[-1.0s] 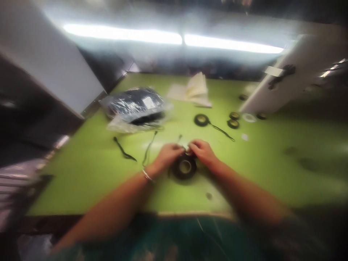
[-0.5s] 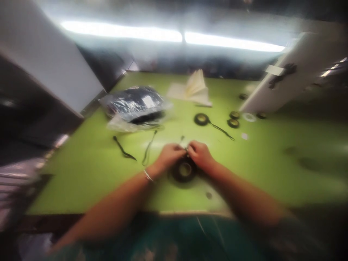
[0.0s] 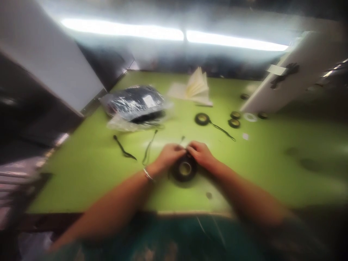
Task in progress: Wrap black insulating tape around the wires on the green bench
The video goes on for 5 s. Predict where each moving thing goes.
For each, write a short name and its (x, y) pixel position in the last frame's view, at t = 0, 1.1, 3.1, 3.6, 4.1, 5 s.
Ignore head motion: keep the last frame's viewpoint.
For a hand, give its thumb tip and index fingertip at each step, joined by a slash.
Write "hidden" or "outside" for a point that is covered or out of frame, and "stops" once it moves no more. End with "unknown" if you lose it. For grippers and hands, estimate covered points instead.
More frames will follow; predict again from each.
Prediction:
large black tape roll: (185, 168) (186, 164) (185, 165) (196, 149) (196, 153) (185, 153)
thin black wire with connector: (180, 146) (175, 145) (163, 142) (165, 139) (174, 147) (175, 156)
left hand: (187, 151)/(185, 153) (185, 147)/(181, 150) (174, 138)/(172, 139) (175, 135)/(177, 130) (184, 142)/(186, 141) (182, 145)/(183, 144)
right hand: (187, 147)/(189, 153) (188, 147)/(189, 152) (186, 159)/(187, 156) (192, 148)/(187, 143) (191, 152)/(184, 147) (188, 150)/(187, 147)

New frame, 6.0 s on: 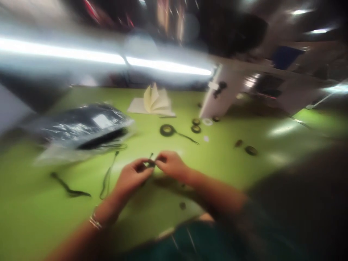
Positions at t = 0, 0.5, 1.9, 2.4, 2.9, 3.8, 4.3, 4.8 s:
large black tape roll: (145, 173) (142, 176) (147, 175) (148, 174) (156, 163) (158, 171) (146, 168) (146, 167)
thin black wire with connector: (148, 162) (150, 164) (144, 155) (143, 154) (148, 157) (159, 162) hidden hidden
slim black utility knife: (167, 117) (167, 117) (167, 117) (164, 153) (172, 157) (174, 144) (170, 154) (167, 156)
left hand: (154, 169)/(153, 163) (152, 167)/(153, 168) (149, 159)/(147, 165) (148, 155)/(149, 162) (159, 165)/(154, 167) (162, 174)/(164, 168) (152, 164)/(149, 167) (150, 163)/(149, 166)
right hand: (156, 162)/(154, 164) (154, 162)/(157, 166) (168, 118)/(169, 117) (165, 159)/(164, 159) (169, 164)/(169, 164) (173, 149)/(175, 151) (169, 159)/(166, 160) (168, 161)/(166, 162)

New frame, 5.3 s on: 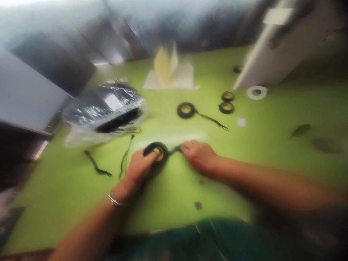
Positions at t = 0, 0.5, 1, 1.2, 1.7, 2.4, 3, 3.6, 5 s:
thin black wire with connector: hidden hidden hidden hidden (169, 164) (168, 164) (168, 164) (169, 164) (162, 148)
slim black utility knife: (182, 147) (186, 150) (186, 149) (186, 149) (191, 145) (186, 151) (186, 152) (191, 152) (219, 134)
left hand: (160, 151)/(159, 155) (160, 152)/(157, 153) (172, 150)/(175, 145) (173, 152)/(176, 151) (175, 159)/(177, 158) (175, 158)/(178, 155) (175, 158)/(177, 158) (175, 158)/(176, 158) (166, 148)/(169, 148)
right hand: (187, 151)/(185, 152) (192, 153)/(191, 154) (193, 151)/(191, 151) (191, 151)/(191, 151) (192, 147)/(190, 148) (190, 155)/(187, 153) (190, 156)/(189, 156) (198, 155)/(198, 155) (227, 117)/(222, 119)

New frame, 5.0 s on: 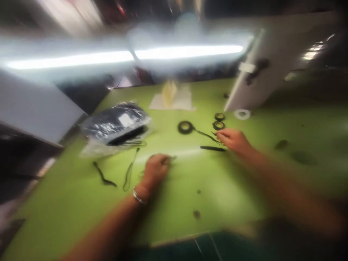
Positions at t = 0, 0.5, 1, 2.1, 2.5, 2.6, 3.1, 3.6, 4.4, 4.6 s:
large black tape roll: hidden (165, 157) (166, 171) (176, 167) (175, 170) (172, 171) (161, 176) (159, 178) (172, 174) (171, 175)
thin black wire with connector: (163, 162) (150, 170) (153, 168) (150, 165) (154, 166) (154, 166) (143, 157) (140, 158) (155, 158) (155, 159)
left hand: (167, 161)/(170, 162) (159, 148)/(157, 150) (160, 157)/(163, 155) (151, 154)/(158, 152) (159, 157)/(163, 161) (158, 156)/(162, 161) (151, 156)/(149, 164) (149, 157)/(149, 162) (155, 158)/(154, 145) (156, 159)/(155, 148)
right hand: (218, 135)/(215, 136) (224, 128)/(219, 123) (199, 143)/(197, 144) (164, 155)/(167, 159) (168, 155)/(171, 158) (164, 156)/(169, 159) (150, 164)/(155, 163) (150, 168)/(155, 168) (158, 162)/(158, 164) (158, 164)/(155, 164)

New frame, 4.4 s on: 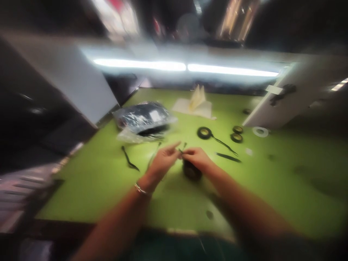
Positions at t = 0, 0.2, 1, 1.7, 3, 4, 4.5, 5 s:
thin black wire with connector: (179, 152) (179, 153) (178, 153) (181, 156) (182, 152) (184, 152) stops
left hand: (181, 152)/(179, 140) (181, 153)/(179, 143) (181, 153)/(181, 143) (182, 154)/(181, 159) (182, 153)/(182, 151) (182, 151)/(186, 155) (184, 155)/(184, 158) (185, 158)/(186, 161)
right hand: (182, 156)/(180, 158) (182, 157)/(178, 158) (184, 155)/(181, 155) (185, 155)/(184, 157) (183, 155)/(180, 156) (186, 152)/(184, 155) (185, 152)/(184, 156) (187, 152)/(188, 155)

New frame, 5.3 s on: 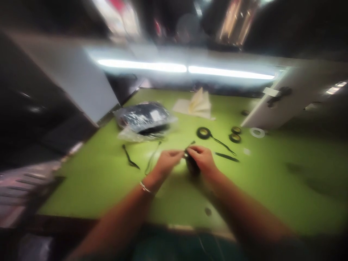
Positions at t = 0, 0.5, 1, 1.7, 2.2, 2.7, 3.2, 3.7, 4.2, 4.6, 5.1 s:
large black tape roll: (192, 165) (190, 163) (192, 164) (186, 167) (181, 171) (183, 166) (184, 165) (187, 171) (187, 164) (185, 164) (183, 166)
right hand: (187, 149)/(186, 151) (186, 149)/(186, 152) (189, 147)/(188, 148) (188, 150)/(186, 151) (188, 153)/(184, 153) (190, 151)/(186, 151) (191, 154)/(190, 157) (189, 154)/(188, 158) (191, 153)/(190, 157) (192, 156)/(190, 159) (190, 156)/(189, 157)

